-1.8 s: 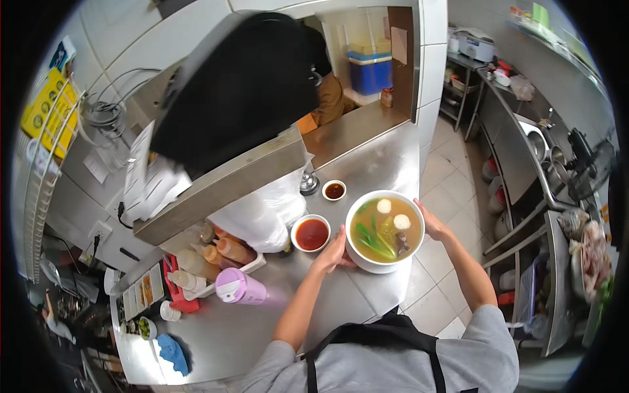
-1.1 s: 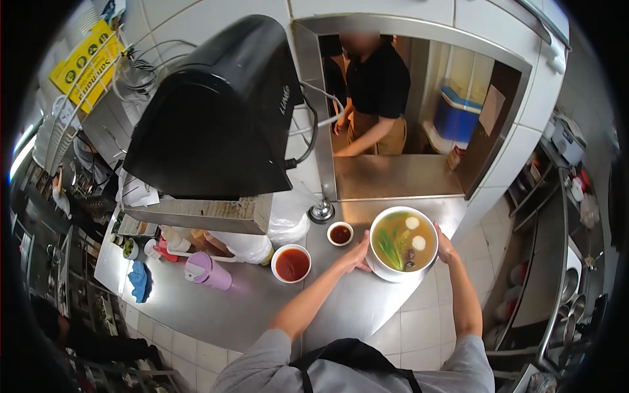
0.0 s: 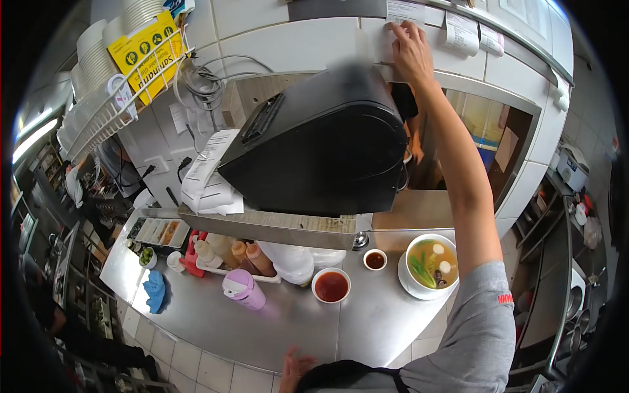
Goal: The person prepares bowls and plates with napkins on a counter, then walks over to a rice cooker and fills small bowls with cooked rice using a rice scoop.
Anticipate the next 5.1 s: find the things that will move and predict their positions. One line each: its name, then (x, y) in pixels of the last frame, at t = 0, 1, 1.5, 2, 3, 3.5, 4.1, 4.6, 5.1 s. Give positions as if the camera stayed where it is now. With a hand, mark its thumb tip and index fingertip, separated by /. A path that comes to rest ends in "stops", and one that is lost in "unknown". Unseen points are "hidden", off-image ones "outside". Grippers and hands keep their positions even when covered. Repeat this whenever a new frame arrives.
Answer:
blue cloth: (154, 291) (151, 290) (130, 272) (116, 256) (138, 280) stops
white plate: hidden hidden hidden hidden hidden hidden (133, 313) (111, 269) (116, 259)
stack of white napkins: hidden hidden hidden hidden hidden hidden hidden (92, 243) (103, 236)
left hand: (285, 359)/(293, 346) (159, 370)/(162, 364) (133, 332)/(136, 329) (129, 309)/(130, 308) (136, 298)/(137, 294) unknown
right hand: (397, 39)/(390, 25) (147, 310)/(144, 292) (119, 283)/(121, 272) (111, 259)/(111, 253) (86, 201)/(86, 197) unknown

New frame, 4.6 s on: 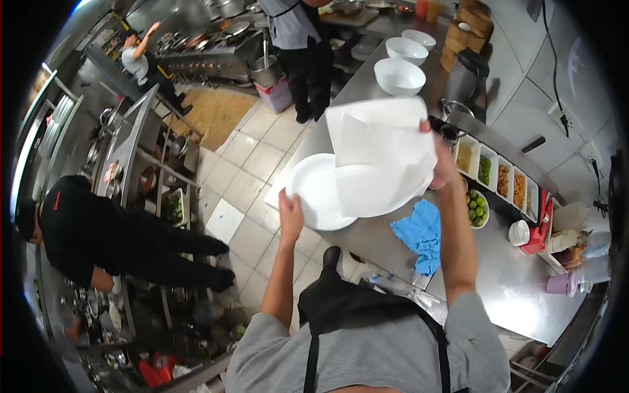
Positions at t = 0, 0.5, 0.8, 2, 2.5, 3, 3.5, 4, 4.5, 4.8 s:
white plate: (320, 192) (344, 172) (348, 169) (348, 169) (348, 169) (348, 169) (348, 169) (348, 169) (344, 154) (346, 161)
stack of white napkins: (381, 157) (394, 138) (385, 125) hidden hidden hidden hidden hidden hidden hidden
white paper napkin: hidden hidden hidden hidden hidden hidden (332, 148) (342, 158) (344, 178) (345, 179)
left hand: (294, 196)/(285, 189) (323, 155)/(316, 143) (352, 111)/(360, 107) unknown
right hand: (427, 122)/(399, 128) (432, 121)/(410, 120) (424, 115)/(406, 118) unknown

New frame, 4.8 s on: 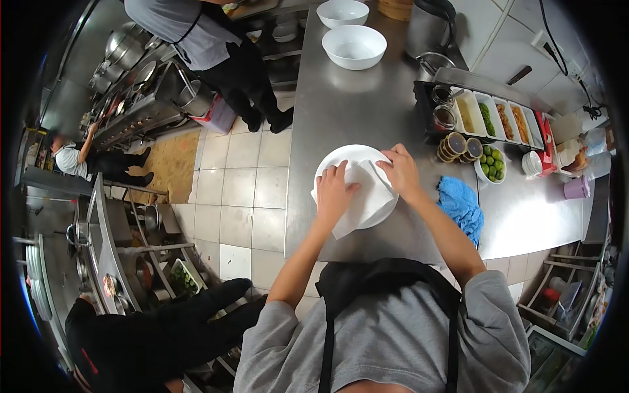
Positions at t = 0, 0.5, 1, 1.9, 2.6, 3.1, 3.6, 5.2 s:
white plate: (356, 179) (357, 179) (359, 191) (355, 186) (359, 224) (357, 224) (356, 199) (352, 97)
white paper napkin: (362, 196) (368, 220) (363, 181) (360, 180) hidden hidden hidden hidden
large white bowl: (354, 46) (354, 46) (354, 46) (344, 96) (353, 180) (357, 177) (359, 127) (354, 66)
left hand: (356, 183)/(346, 166) (367, 219)/(363, 209) (358, 171)/(358, 154) (353, 214)/(353, 196) (304, 199)/(318, 203) (304, 188)/(318, 197) (305, 133)/(316, 143) (331, 197)/(316, 185)
right hand: (381, 161)/(383, 154) (375, 157)/(381, 151) (374, 169)/(376, 142) (384, 102)/(379, 105) (389, 170)/(392, 180) (396, 158)/(389, 170) (401, 110)/(388, 120) unknown

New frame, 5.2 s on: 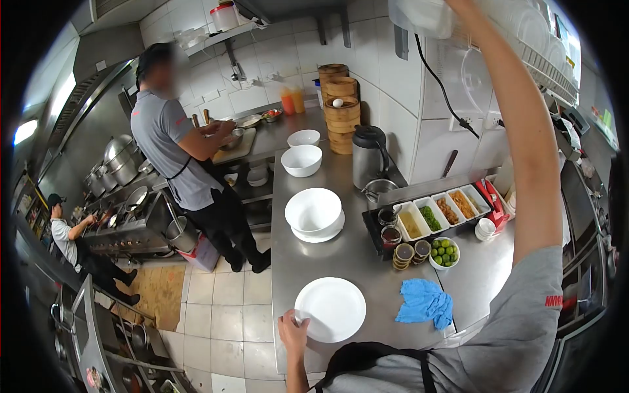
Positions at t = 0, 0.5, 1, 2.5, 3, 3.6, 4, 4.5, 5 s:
medium white bowl: (301, 160) (301, 160) (301, 160) (301, 160) (301, 160) (299, 160) (284, 150) (303, 164) (302, 169)
white plate: (330, 309) (330, 309) (330, 309) (331, 309) (330, 310) (257, 236) (295, 190) (302, 187) (302, 187)
white paper napkin: hidden hidden hidden (328, 309) (325, 309) (254, 231) (289, 187) (296, 186) hidden
white paper napkin: hidden hidden hidden (367, 314) (359, 341) (254, 268) (267, 212) (246, 242) (309, 170)

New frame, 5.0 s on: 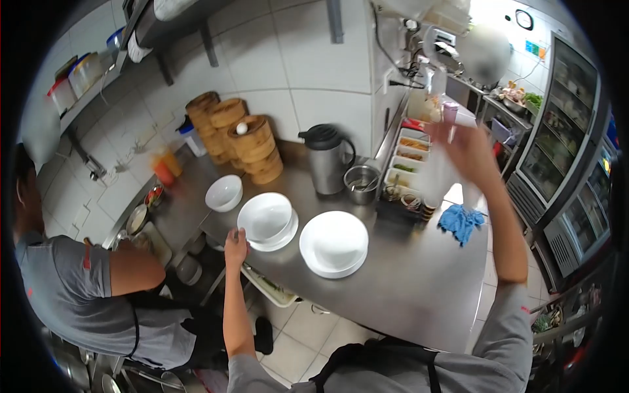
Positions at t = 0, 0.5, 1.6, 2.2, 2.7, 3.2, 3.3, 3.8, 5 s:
white paper napkin: (437, 172) (422, 214) (470, 326) hidden hidden (538, 301) (521, 296) (268, 300) (229, 217)
white plate: hidden hidden hidden hidden hidden (505, 301) (477, 301) (278, 309) (225, 218)
left hand: (244, 230)/(237, 229) (308, 262)/(305, 259) (370, 297)/(369, 300) (411, 327)/(408, 326) (437, 315)/(435, 312) (490, 308)/(484, 299) (458, 311)/(451, 306) (239, 327)/(257, 317) (211, 219)/(211, 224)
right hand: (433, 131)/(431, 123) (392, 188)/(401, 186) (468, 293)/(469, 292) (438, 287)/(446, 285) (470, 285)/(470, 287) (529, 278)/(530, 276) (509, 276)/(509, 267) (272, 282)/(262, 274) (237, 190)/(238, 192)

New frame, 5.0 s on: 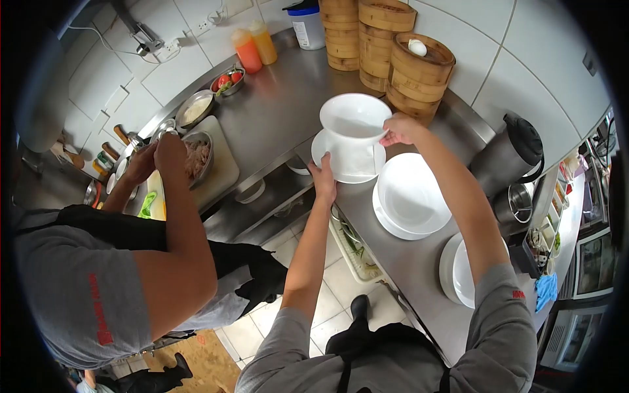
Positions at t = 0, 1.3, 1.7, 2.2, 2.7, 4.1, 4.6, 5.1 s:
small white bowl: (355, 118) (348, 141) (359, 140) (359, 140) (359, 140) (359, 140) (359, 140) hidden
white plate: (348, 160) (356, 177) (355, 175) (355, 175) (355, 175) hidden hidden hidden
left hand: (328, 154)/(318, 155) (344, 180)/(329, 165) (345, 182)/(322, 167) (347, 311)/(356, 312) (461, 382)/(463, 384) (499, 330)/(494, 329) (548, 276)/(546, 275) (562, 248)/(559, 248)
right hand: (381, 128)/(377, 128) (378, 145)/(373, 145) (389, 130)/(399, 117) (530, 316)/(527, 293) (504, 390)/(498, 383) (532, 344)/(528, 345) (542, 332)/(539, 335) (565, 284)/(564, 286)

